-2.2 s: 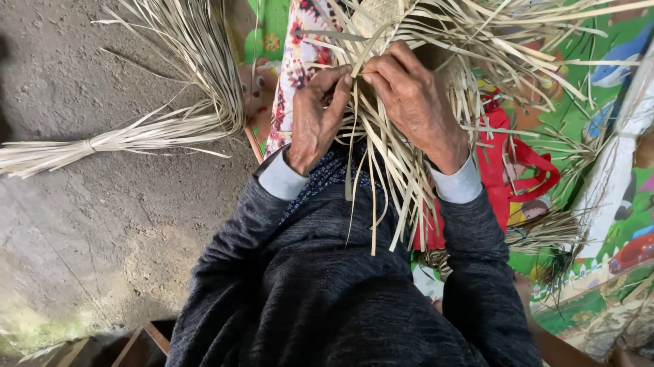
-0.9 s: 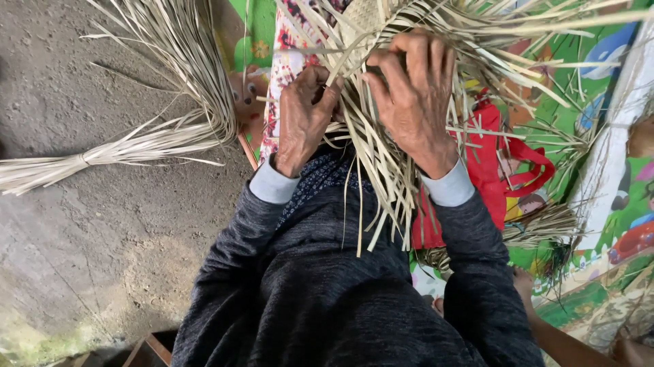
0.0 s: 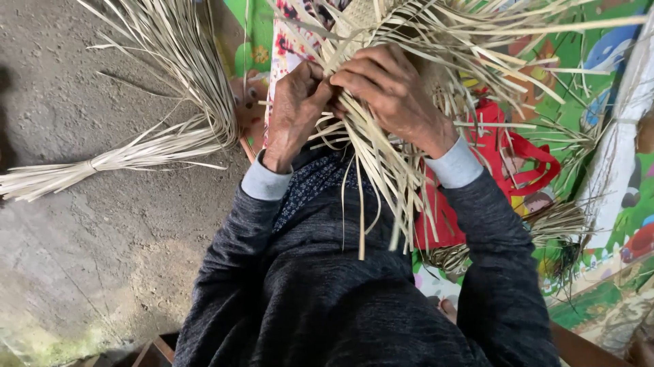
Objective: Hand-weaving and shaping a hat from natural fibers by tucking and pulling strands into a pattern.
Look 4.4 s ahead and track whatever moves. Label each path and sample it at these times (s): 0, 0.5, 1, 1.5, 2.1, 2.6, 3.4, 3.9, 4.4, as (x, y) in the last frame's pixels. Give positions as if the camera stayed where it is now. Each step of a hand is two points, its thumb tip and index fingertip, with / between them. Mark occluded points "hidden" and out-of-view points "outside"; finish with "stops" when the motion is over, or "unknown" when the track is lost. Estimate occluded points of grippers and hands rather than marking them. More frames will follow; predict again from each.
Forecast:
left hand: (333, 81)/(331, 84) (329, 85)/(337, 83) (337, 85)/(341, 90) (340, 79)/(345, 84) (341, 78)/(344, 82) (347, 75)/(344, 72) (348, 74)/(341, 74) (357, 68)/(358, 59) (348, 70)/(340, 88)
right hand: (343, 83)/(337, 71) (337, 80)/(335, 72) (342, 63)/(334, 52) (354, 82)/(349, 78) (345, 62)/(360, 61) (360, 77)/(357, 71) (335, 45)/(335, 29) (378, 35)/(379, 35) (367, 89)/(375, 83)

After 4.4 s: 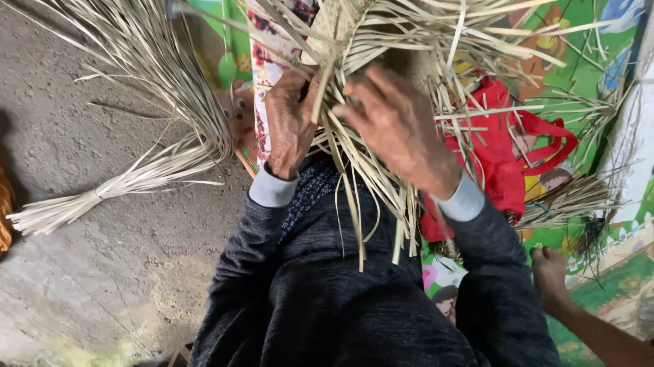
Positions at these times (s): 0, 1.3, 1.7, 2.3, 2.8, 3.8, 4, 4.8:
left hand: (322, 77)/(317, 96) (324, 80)/(317, 96) (331, 79)/(299, 106) (333, 78)/(325, 95) (339, 89)/(333, 114) (336, 85)/(328, 97) (336, 86)/(329, 100) (330, 95)/(325, 105)
right hand: (344, 95)/(351, 88) (351, 117)/(352, 106) (391, 141)/(393, 131) (448, 193)/(443, 191) (432, 185)/(431, 186) (430, 187)/(438, 186) (466, 184)/(472, 182) (340, 77)/(342, 63)

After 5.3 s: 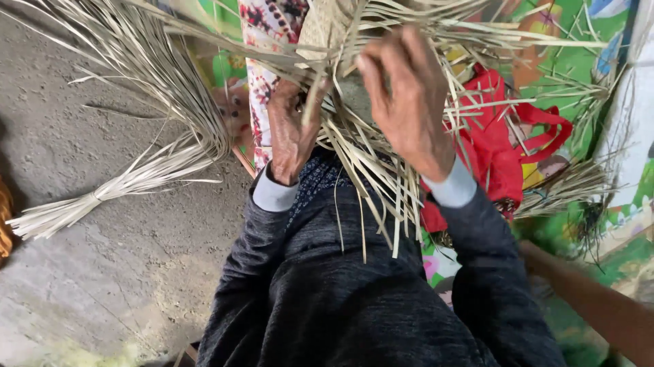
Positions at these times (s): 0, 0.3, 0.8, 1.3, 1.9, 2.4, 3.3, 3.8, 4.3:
left hand: (325, 81)/(327, 82) (326, 82)/(325, 90) (308, 83)/(300, 73) (309, 105)/(304, 126) (309, 109)/(314, 111) (308, 108)/(303, 120) (312, 104)/(316, 98) (299, 102)/(307, 114) (307, 92)/(310, 104)
right hand: (359, 54)/(362, 53) (352, 100)/(350, 99) (302, 162)/(289, 154) (289, 170)/(293, 158) (336, 103)/(323, 89) (317, 82)/(293, 73) (313, 94)/(311, 91) (303, 83)/(303, 84) (322, 101)/(321, 95)

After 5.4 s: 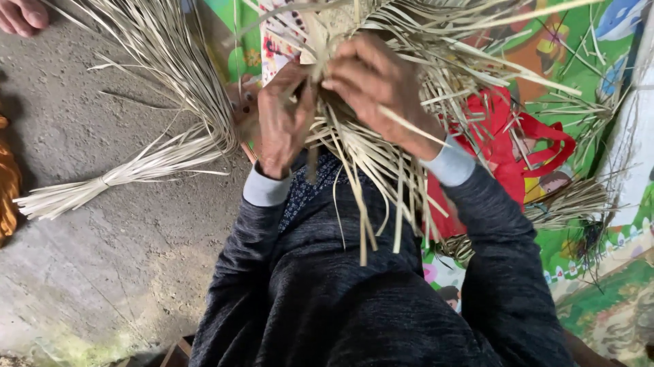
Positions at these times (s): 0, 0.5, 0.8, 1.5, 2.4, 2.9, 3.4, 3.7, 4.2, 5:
partly woven straw hat: (376, 65) (379, 66) (374, 67) (375, 66) (370, 71) (367, 70) (352, 68) (352, 70) (360, 66) (361, 66)
left hand: (317, 77)/(324, 83) (327, 74)/(324, 68) (327, 79)/(321, 69) (329, 72)/(321, 95) (305, 78)/(301, 88) (294, 71)/(279, 65) (274, 62)/(267, 52) (285, 64)/(280, 95) (320, 79)/(302, 93) (300, 70)/(297, 66)
right hand: (321, 78)/(331, 71) (331, 99)/(331, 92) (323, 58)/(343, 49) (328, 60)/(328, 51) (308, 37)/(333, 54) (309, 22)/(319, 46) (308, 60)/(316, 51) (304, 44)/(307, 47) (296, 53)/(309, 48) (324, 120)/(318, 111)

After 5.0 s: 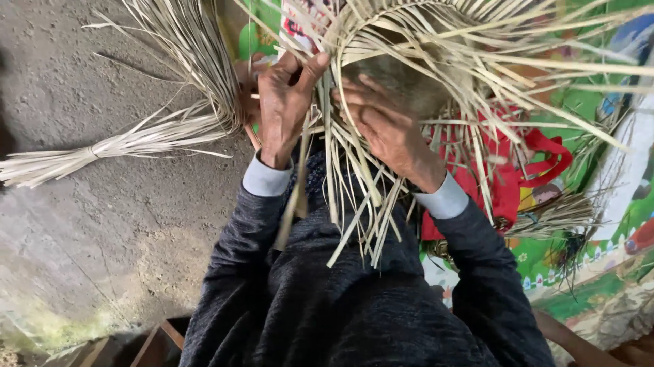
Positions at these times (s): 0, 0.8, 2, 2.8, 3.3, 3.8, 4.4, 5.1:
partly woven straw hat: (394, 61) (401, 60) (406, 63) (446, 52) (455, 57) (454, 57) (451, 66) (450, 67)
left hand: (331, 58)/(327, 54) (349, 60)/(348, 51) (355, 57)/(356, 56) (366, 33)/(372, 39) (397, 59)/(373, 40) (405, 60)/(395, 58) (395, 60)/(390, 40) (395, 44)/(381, 65)

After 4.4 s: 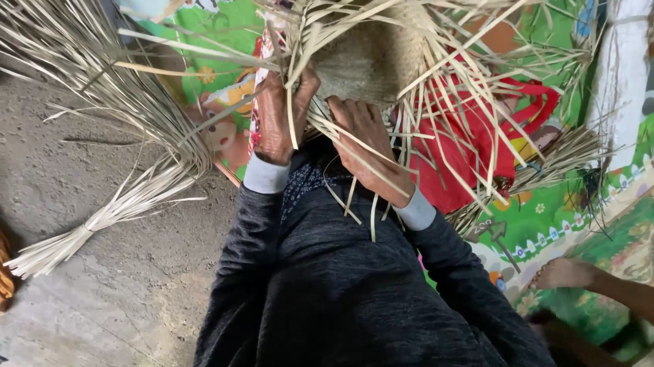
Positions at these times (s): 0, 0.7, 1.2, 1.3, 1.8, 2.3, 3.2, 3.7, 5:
partly woven straw hat: (364, 57) (362, 59) (358, 64) (359, 65) (353, 58) (346, 62) (340, 52) (340, 53) (346, 58)
left hand: (307, 69)/(296, 52) (299, 56)/(298, 77) (301, 56)/(287, 46) (300, 63)/(280, 66) (286, 66)/(288, 70) (285, 79)/(284, 88) (300, 77)/(287, 65) (294, 73)/(290, 91) (272, 62)/(273, 56)
right hand: (332, 125)/(328, 102) (335, 131)/(346, 100) (331, 143)/(355, 95) (338, 151)/(364, 87) (373, 63)/(359, 52) (466, 88)/(411, 94) (289, 47)/(284, 31) (298, 63)/(288, 53) (288, 71)/(284, 71)

